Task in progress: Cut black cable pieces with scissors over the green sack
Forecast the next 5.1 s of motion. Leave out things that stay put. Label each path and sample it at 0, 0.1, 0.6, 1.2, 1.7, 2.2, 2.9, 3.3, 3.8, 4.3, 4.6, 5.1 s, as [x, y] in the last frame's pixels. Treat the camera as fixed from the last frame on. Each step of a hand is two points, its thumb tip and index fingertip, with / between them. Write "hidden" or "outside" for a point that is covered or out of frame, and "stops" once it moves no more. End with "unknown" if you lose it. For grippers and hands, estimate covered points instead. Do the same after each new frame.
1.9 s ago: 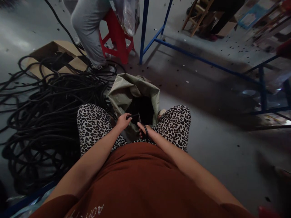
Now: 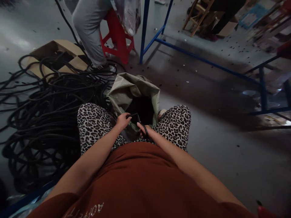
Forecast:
left hand: [131, 118]/[131, 115] [131, 118]/[132, 115] [133, 119]/[134, 117] [134, 120]/[135, 117] [133, 120]/[134, 117] [132, 119]/[133, 117] [134, 117]/[133, 117] [134, 119]/[134, 117] [134, 120]/[135, 118] [135, 120]/[135, 118] [134, 119]/[134, 117] [133, 118]/[132, 116]

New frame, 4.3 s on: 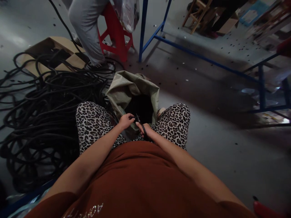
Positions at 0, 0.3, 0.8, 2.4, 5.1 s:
black-handled scissors: [140, 124] [141, 123] [138, 124] [141, 123] [172, 88]
left hand: [134, 119]/[134, 117] [133, 118]/[133, 116] [132, 117]/[131, 115] [135, 115]/[134, 113] [76, 101]/[70, 100]
right hand: [135, 123]/[139, 131] [136, 123]/[139, 130] [134, 123]/[137, 131] [136, 121]/[138, 128] [170, 90]/[174, 90]

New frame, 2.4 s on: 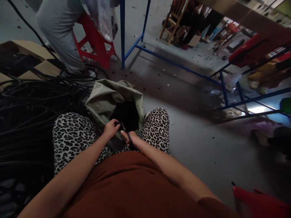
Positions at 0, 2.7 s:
black-handled scissors: [126, 133] [154, 96]
left hand: [120, 125]/[119, 122] [46, 118]/[38, 117]
right hand: [121, 132]/[124, 139] [152, 98]/[156, 97]

